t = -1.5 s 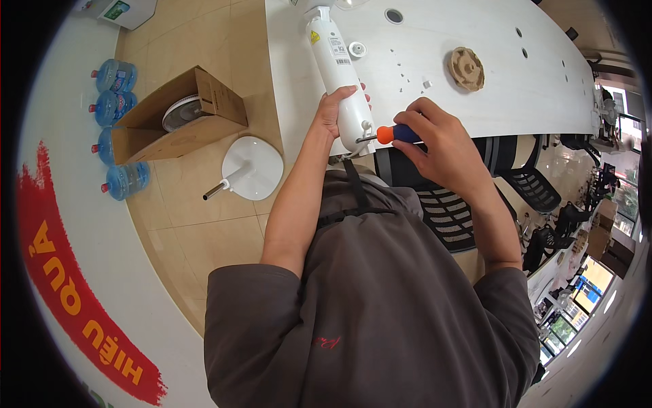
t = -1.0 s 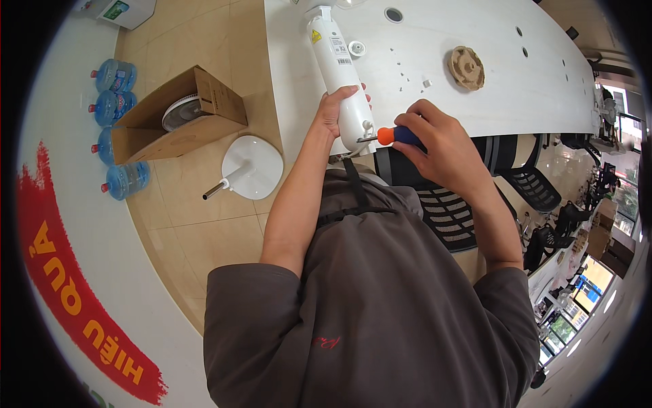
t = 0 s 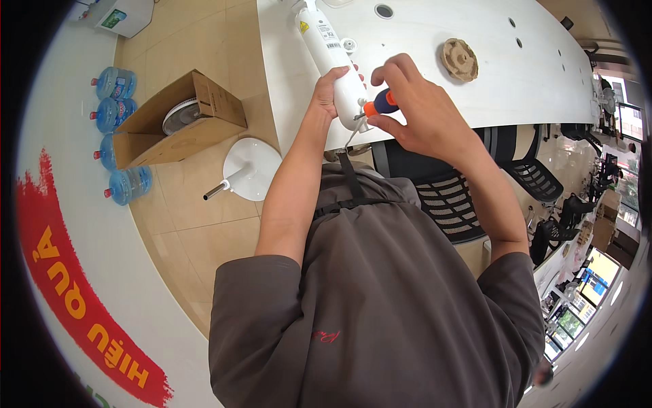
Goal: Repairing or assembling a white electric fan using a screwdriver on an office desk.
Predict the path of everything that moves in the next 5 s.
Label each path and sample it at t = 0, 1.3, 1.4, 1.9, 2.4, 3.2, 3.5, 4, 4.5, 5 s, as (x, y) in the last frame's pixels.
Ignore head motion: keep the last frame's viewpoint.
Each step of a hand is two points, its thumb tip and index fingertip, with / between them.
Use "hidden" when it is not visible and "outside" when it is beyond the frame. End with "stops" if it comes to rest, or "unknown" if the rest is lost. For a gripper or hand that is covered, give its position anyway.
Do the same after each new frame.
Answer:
blue and orange screwdriver: (376, 106) (381, 97) (383, 103) (381, 104) (379, 101) (376, 90) (381, 92) (381, 91) (378, 91) (375, 91)
right hand: (374, 115)/(379, 83) (379, 101)/(387, 73) (376, 108)/(386, 77) (375, 118)/(386, 81) (374, 111)/(384, 71) (375, 100)/(386, 67) (367, 102)/(384, 67) (371, 104)/(378, 65) (376, 104)/(383, 70) (373, 98)/(380, 69)

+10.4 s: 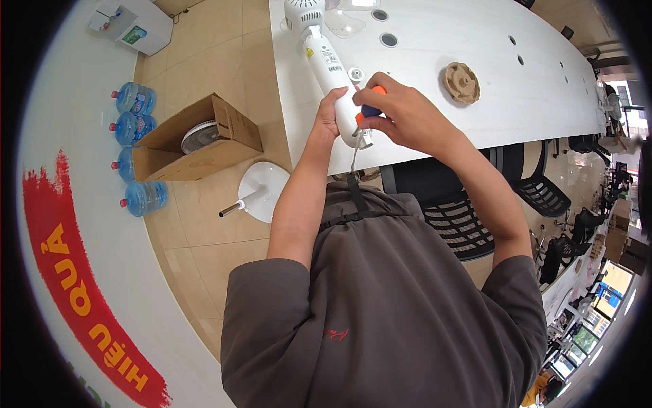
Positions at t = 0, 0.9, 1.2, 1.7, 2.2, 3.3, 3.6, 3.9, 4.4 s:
white electric fan body: (329, 68) (331, 76) (334, 81) (331, 77) stops
blue and orange screwdriver: (367, 113) (375, 128) (379, 141) (373, 139) (364, 137) (363, 136) (362, 134) stops
left hand: (344, 87)/(355, 83) (348, 98)/(356, 96) (352, 108)/(357, 101) (348, 104)/(352, 98) (344, 101)/(350, 98) stops
right hand: (368, 125)/(364, 104) (384, 136)/(378, 119) (383, 152)/(384, 132) (376, 153)/(382, 133) (364, 152)/(372, 130) (367, 153)/(368, 131) (370, 149)/(372, 129) (355, 146)/(362, 121) (356, 147)/(364, 120)

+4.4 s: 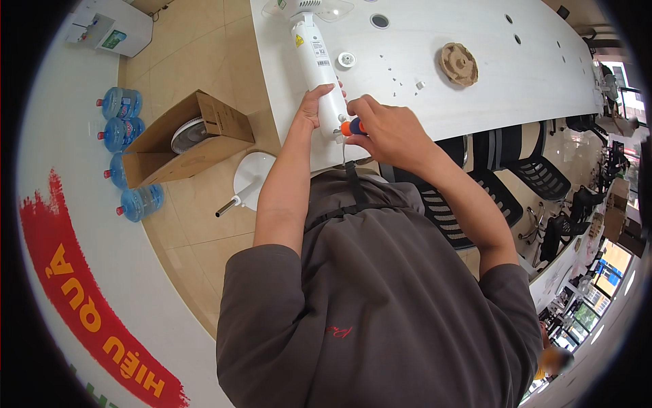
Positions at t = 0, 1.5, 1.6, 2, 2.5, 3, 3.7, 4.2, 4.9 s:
left hand: (332, 84)/(339, 82) (332, 81)/(340, 79) (332, 80)/(341, 78) (332, 79)/(341, 76) (332, 80)/(341, 76) (337, 88)/(339, 87) (321, 84)/(331, 84) (331, 84)/(328, 83) (327, 81)/(326, 80)
right hand: (351, 141)/(358, 112) (355, 130)/(359, 106) (355, 131)/(359, 108) (360, 134)/(353, 113) (357, 122)/(355, 105) (363, 121)/(362, 107) (379, 136)/(361, 120) (356, 138)/(352, 128) (351, 128)/(342, 106)

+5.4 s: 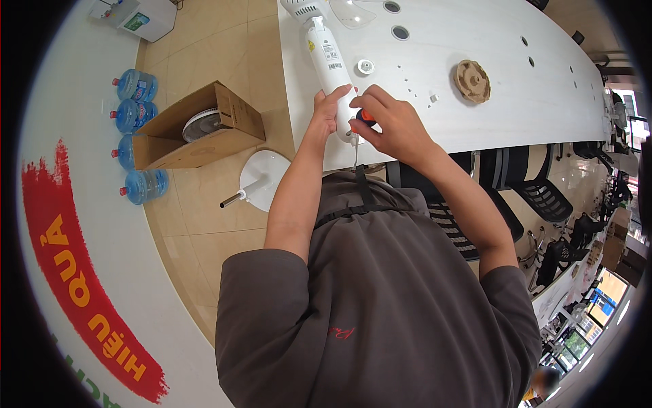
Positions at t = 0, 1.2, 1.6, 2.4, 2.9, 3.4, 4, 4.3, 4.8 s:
blue and orange screwdriver: (362, 118) (362, 122) (364, 122) (365, 124) (366, 127) (365, 127) (373, 127) (380, 126) (384, 128)
right hand: (349, 133)/(358, 110) (360, 133)/(361, 108) (362, 138)/(365, 110) (362, 138)/(363, 109) (369, 138)/(371, 117) (366, 140)/(365, 112) (377, 134)/(376, 116) (386, 132)/(387, 116) (391, 137)/(394, 122)

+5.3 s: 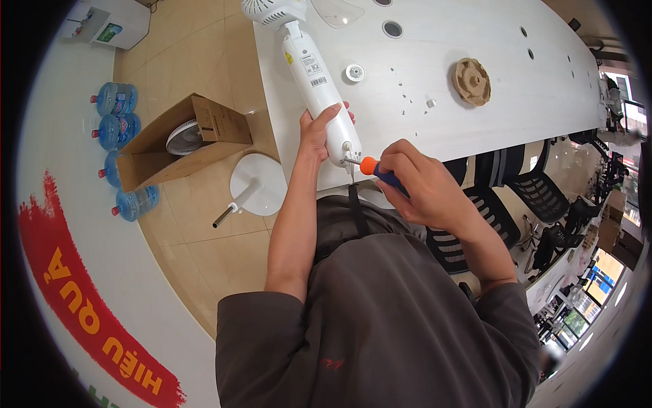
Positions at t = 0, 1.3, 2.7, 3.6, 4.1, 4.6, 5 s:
blue and orange screwdriver: (379, 170) (370, 178) (364, 179) (377, 192) (382, 187) (374, 180) (375, 175)
right hand: (386, 185)/(385, 168) (380, 202)/(376, 190) (376, 200)/(372, 189) (395, 219)/(384, 214) (398, 211)/(387, 203) (387, 196)/(379, 188) (386, 190)/(379, 177)

